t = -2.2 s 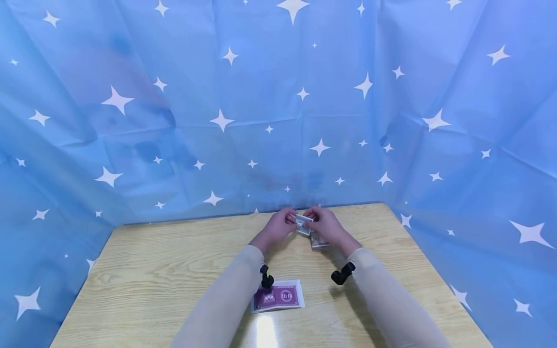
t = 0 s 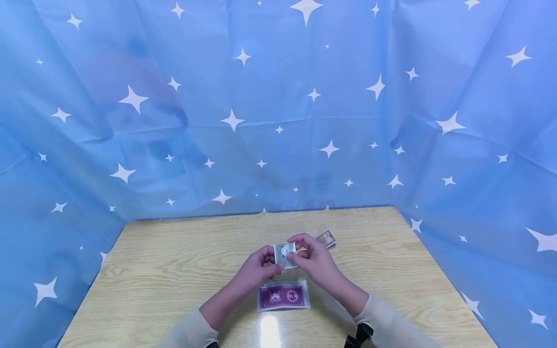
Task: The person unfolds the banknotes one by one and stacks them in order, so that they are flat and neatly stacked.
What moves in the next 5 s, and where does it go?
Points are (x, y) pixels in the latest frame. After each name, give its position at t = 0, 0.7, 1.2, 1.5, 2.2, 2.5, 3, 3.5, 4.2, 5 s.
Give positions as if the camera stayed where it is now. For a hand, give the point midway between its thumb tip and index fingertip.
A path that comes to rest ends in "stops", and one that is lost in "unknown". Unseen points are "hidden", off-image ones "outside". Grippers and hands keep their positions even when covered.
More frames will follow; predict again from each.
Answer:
green banknote: (285, 255) (284, 260) (279, 262) (277, 262) (276, 260) (276, 259) (276, 261) (274, 262) (274, 264) (277, 267)
left hand: (289, 263) (286, 269) (278, 262) (276, 258) (281, 253) (281, 253) (280, 254) (277, 256) (280, 257) (282, 260)
right hand: (293, 250) (292, 249) (288, 255) (289, 257) (290, 256) (290, 256) (288, 255) (287, 257) (285, 260) (287, 263)

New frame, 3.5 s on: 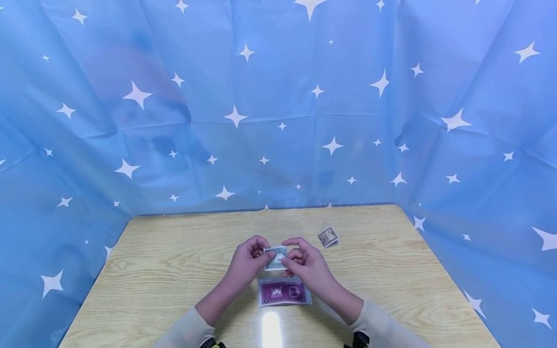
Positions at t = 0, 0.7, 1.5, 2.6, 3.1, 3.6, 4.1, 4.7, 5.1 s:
green banknote: (276, 258) (276, 260) (279, 263) (276, 262) (279, 261) (280, 262) (282, 268) (283, 282) (283, 288)
left hand: (279, 252) (282, 253) (284, 256) (283, 256) (282, 255) (278, 257) (277, 264) (279, 277) (278, 281)
right hand: (289, 253) (287, 256) (289, 260) (293, 258) (294, 257) (293, 255) (298, 261) (301, 276) (300, 280)

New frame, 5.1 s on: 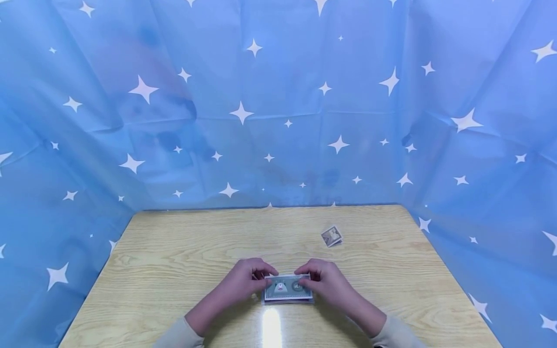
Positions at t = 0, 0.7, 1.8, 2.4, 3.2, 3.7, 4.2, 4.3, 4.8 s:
green banknote: (287, 287) (285, 290) (288, 291) (299, 296) stops
left hand: (281, 280) (279, 284) (280, 284) (294, 265) (328, 233) (336, 237) stops
right hand: (303, 279) (301, 284) (303, 281) (319, 260) (342, 226) (339, 233) (338, 236) stops

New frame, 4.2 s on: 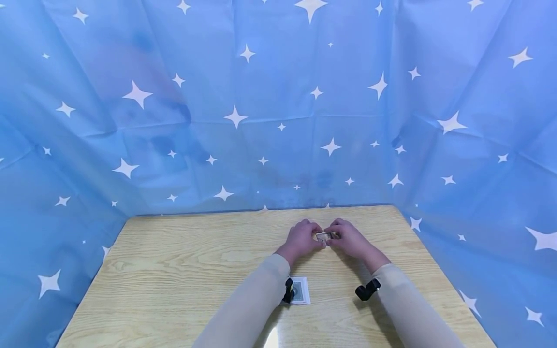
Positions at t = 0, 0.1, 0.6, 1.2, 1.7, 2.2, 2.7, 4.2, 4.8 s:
tan banknote: (324, 237) (324, 237) (323, 237) (325, 240) (325, 243) (324, 237) (314, 243) (288, 263) (287, 262)
left hand: (330, 239) (330, 239) (330, 240) (327, 239) (328, 238) (330, 234) (320, 243) (291, 258) (293, 261)
right hand: (333, 236) (332, 237) (332, 238) (333, 240) (333, 237) (333, 231) (323, 236) (300, 254) (297, 253)

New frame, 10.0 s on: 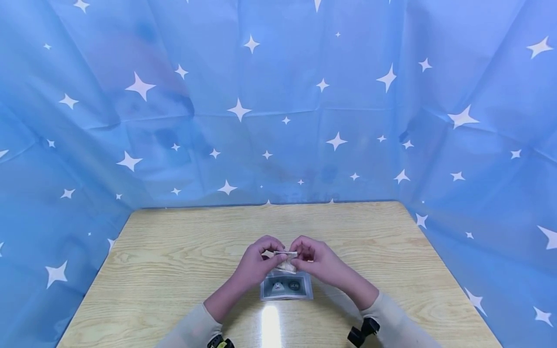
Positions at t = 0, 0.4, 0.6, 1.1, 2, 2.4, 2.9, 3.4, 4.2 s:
tan banknote: (285, 261) (286, 259) (287, 256) (291, 257) (289, 264) (286, 277) (286, 284) (284, 287) (284, 288)
left hand: (292, 256) (292, 256) (292, 254) (292, 255) (285, 260) (283, 273) (280, 279) stops
right hand: (298, 260) (300, 258) (300, 257) (302, 256) (301, 257) (301, 271) (300, 277) (298, 281) (300, 282)

